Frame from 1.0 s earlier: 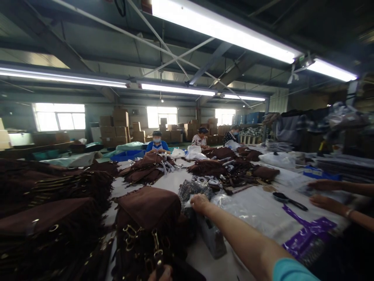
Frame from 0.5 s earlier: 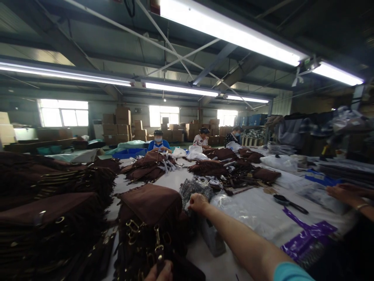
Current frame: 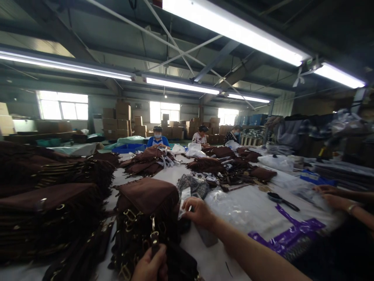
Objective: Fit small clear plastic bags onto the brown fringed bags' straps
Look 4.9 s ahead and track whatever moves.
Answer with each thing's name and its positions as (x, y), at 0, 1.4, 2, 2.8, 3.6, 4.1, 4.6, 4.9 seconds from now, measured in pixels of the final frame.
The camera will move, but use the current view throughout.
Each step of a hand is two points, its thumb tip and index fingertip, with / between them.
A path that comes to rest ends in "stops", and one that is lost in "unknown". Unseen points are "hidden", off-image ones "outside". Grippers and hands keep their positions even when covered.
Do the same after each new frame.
small clear plastic bag: (185, 201) outside outside outside (172, 269) (164, 256) (161, 257) (165, 254)
left hand: (167, 242)/(164, 248) (169, 245)/(169, 242) (171, 250)/(171, 242) (160, 224)/(160, 223) (159, 230)/(159, 230) (149, 224)/(151, 221) (148, 226)/(152, 220) (149, 226)/(154, 221)
right hand: (184, 214)/(186, 214) outside outside (182, 279)/outside (161, 231)/(157, 241) (156, 226)/(155, 228) (156, 226)/(147, 218) (156, 218)/(151, 222)

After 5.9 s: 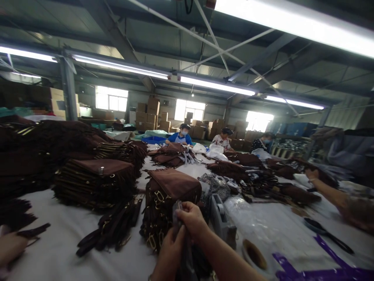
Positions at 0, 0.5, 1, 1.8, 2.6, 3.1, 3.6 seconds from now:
small clear plastic bag: (183, 234) (180, 225) (184, 270) (188, 244) (189, 253) (182, 260) (179, 242)
left hand: (184, 226)/(185, 231) (187, 235)/(188, 242) (188, 228)/(187, 229) (185, 206)/(189, 213) (187, 212)/(188, 219) (187, 216)/(185, 225) (183, 232)/(184, 244)
right hand: (176, 211)/(178, 209) (179, 193)/(181, 199) (188, 272)/outside (185, 258)/(185, 262) (186, 258)/(186, 258) (193, 238)/(189, 238) (175, 208)/(178, 216)

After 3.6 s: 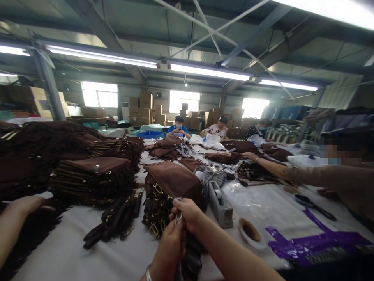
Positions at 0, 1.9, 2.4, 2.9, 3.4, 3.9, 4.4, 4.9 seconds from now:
small clear plastic bag: (178, 226) (178, 220) (179, 219) (177, 222) (173, 224) (171, 224) (174, 225) (173, 265)
piece of clear tape: hidden hidden (230, 211) (227, 212) (172, 231) (169, 233) (174, 234) (176, 242)
left hand: (181, 217)/(183, 228) (184, 227)/(183, 237) (185, 227)/(183, 237) (183, 231)/(181, 241) (172, 239)/(176, 242) (170, 242)/(169, 231) (171, 236)/(175, 240) (178, 240)/(178, 243)
right hand: (173, 197)/(176, 204) (225, 195)/(228, 202) (233, 215)/(232, 220) (225, 226)/(226, 232) (174, 231)/(178, 238) (174, 232)/(175, 237) (179, 239)/(180, 245) (182, 240)/(176, 243)

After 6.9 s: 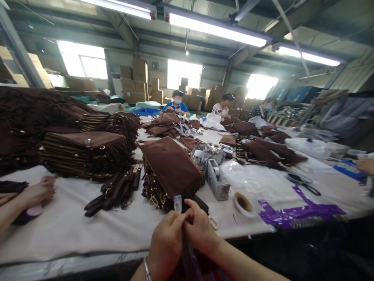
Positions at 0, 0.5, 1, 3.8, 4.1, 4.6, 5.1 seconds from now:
brown fringed bag with strap: (172, 166) (172, 167) (173, 165) hidden (183, 176) (179, 176) (179, 175)
small clear plastic bag: (185, 234) (181, 223) (200, 217) (231, 226) hidden hidden hidden
small clear plastic bag: hidden hidden hidden (246, 214) (219, 225) (218, 233) (220, 241)
left hand: (180, 222)/(184, 215) (186, 210)/(187, 215) (167, 199)/(170, 194) unknown
right hand: (184, 221)/(185, 202) (180, 227)/(183, 214) (198, 210)/(198, 200) (240, 203)/(240, 208) (217, 204)/(214, 202) (216, 221)/(217, 226) (217, 232)/(216, 236)

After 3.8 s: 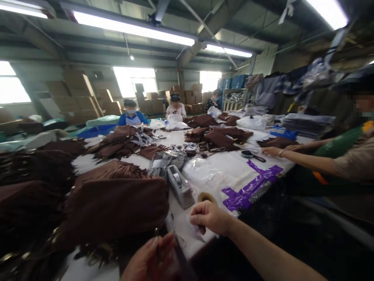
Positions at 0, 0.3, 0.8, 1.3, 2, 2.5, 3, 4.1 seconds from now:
brown fringed bag with strap: hidden (116, 218) (112, 219) (114, 216) (114, 217) (120, 221) (122, 220) (121, 237)
small clear plastic bag: (198, 230) (171, 263) (172, 274) outside (178, 276) (174, 276) (173, 271) (156, 280)
right hand: (190, 220)/(193, 223) (166, 233)/(167, 229) (171, 255)/(174, 260) (172, 271)/(173, 276) (163, 254)/(168, 264) (161, 244)/(171, 255) (166, 243)/(169, 250) (163, 271)/(163, 274)

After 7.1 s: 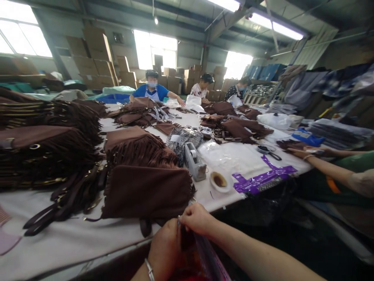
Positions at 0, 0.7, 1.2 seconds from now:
right hand: (181, 219)/(184, 228) (186, 226)/(183, 227) (185, 227)/(184, 227)

